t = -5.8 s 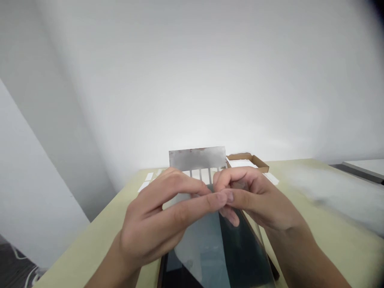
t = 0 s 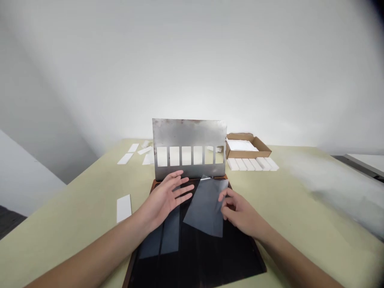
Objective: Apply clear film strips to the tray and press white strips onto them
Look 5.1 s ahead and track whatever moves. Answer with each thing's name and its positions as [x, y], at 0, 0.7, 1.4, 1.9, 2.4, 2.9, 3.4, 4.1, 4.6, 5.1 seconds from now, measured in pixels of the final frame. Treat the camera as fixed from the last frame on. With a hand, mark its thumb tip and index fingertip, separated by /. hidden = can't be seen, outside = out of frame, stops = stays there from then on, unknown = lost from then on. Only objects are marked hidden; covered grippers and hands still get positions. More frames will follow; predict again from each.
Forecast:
clear film strip: [196, 204] [194, 221] [192, 217] [192, 218] [189, 221] [189, 219] [189, 219] [188, 217] [189, 236] [189, 236]
clear film strip: [206, 207] [207, 220] [205, 219] [205, 219] [207, 221] [207, 220] [208, 219] [206, 218] stops
clear film strip: [217, 210] [220, 217] [216, 217] [217, 219] [219, 220] [220, 218] [221, 217] [220, 217] [222, 214] [222, 207]
left hand: [182, 176]/[186, 172] [193, 233]/[200, 204] [196, 235]/[195, 197] [197, 234]/[196, 197] [191, 237]/[196, 196] [192, 208]/[193, 192] [190, 204]/[193, 188] [190, 201]/[193, 190] [204, 224]/[210, 212] [202, 216]/[205, 214]
right hand: [222, 213]/[221, 204] [226, 216]/[221, 216] [207, 237]/[201, 204] [206, 237]/[201, 203] [210, 239]/[203, 204] [208, 236]/[204, 205] [215, 216]/[207, 204] [216, 211]/[210, 198] [217, 214]/[211, 194] [221, 217]/[214, 194]

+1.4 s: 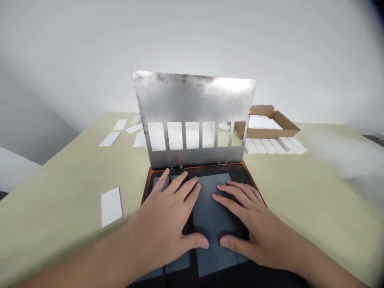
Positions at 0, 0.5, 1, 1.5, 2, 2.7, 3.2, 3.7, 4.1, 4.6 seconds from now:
clear film strip: [203, 219] [205, 225] [202, 232] [201, 226] [200, 226] [200, 225] [203, 253] stops
clear film strip: [220, 219] [221, 220] [223, 222] [224, 222] [225, 221] [221, 216] [225, 214] [223, 216] [222, 214] [223, 208]
clear film strip: [235, 218] [238, 223] [242, 225] [245, 224] [247, 223] [242, 219] [245, 214] [245, 206] [249, 215] [250, 217]
left hand: [211, 245]/[204, 190] [212, 245]/[206, 191] [204, 249]/[206, 189] [203, 207]/[202, 183] [200, 201]/[202, 179] [199, 197]/[202, 182] [220, 229]/[226, 210] [218, 219]/[220, 212] [225, 231]/[227, 203] [223, 223]/[225, 187]
right hand: [224, 242]/[213, 199] [223, 243]/[213, 198] [228, 246]/[216, 200] [227, 244]/[217, 201] [234, 217]/[222, 200] [233, 208]/[224, 190] [235, 212]/[225, 185] [242, 218]/[229, 185] [251, 249]/[230, 185] [240, 231]/[228, 195]

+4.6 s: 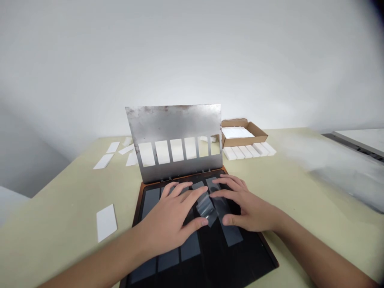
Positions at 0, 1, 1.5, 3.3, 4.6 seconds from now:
hinged slotted metal lid: [177, 142] [177, 142] [177, 142] [177, 145] [188, 249]
clear film strip: [206, 208] [206, 214] [204, 213] [198, 216] [198, 216]
clear film strip: [224, 210] [221, 210] [219, 210] [213, 212] [213, 212]
left hand: [206, 220]/[207, 190] [203, 219]/[200, 209] [202, 218]/[200, 204] [94, 198]/[106, 181] [105, 240]/[118, 190]
right hand: [221, 226]/[211, 198] [220, 206]/[212, 192] [220, 206]/[212, 191] [162, 85]/[186, 104] outside/[230, 271]

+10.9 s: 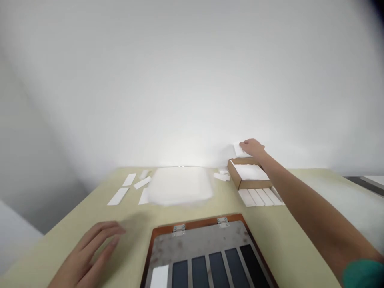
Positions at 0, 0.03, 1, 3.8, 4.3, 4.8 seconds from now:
white rectangular strip: [241, 150] [237, 148] [127, 247] hidden hidden hidden
right hand: [236, 149]/[239, 147] [232, 149]/[235, 148] [124, 235]/[134, 244] [232, 160]/[233, 159] unknown

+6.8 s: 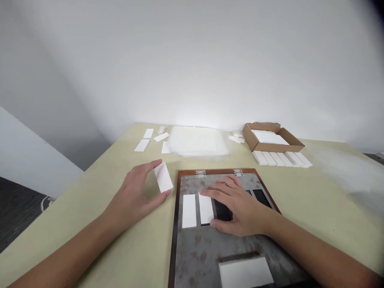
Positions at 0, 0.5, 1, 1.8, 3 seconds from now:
white rectangular strip: [163, 177] [163, 178] [164, 178] [216, 206] [285, 204]
left hand: [166, 189]/[160, 163] [166, 190]/[160, 163] [167, 190]/[163, 165] [212, 222]/[224, 189] [273, 213]/[305, 190]
right hand: [214, 223]/[201, 195] [214, 222]/[202, 194] [210, 237]/[203, 203] [264, 200]/[257, 189] [287, 195]/[285, 200]

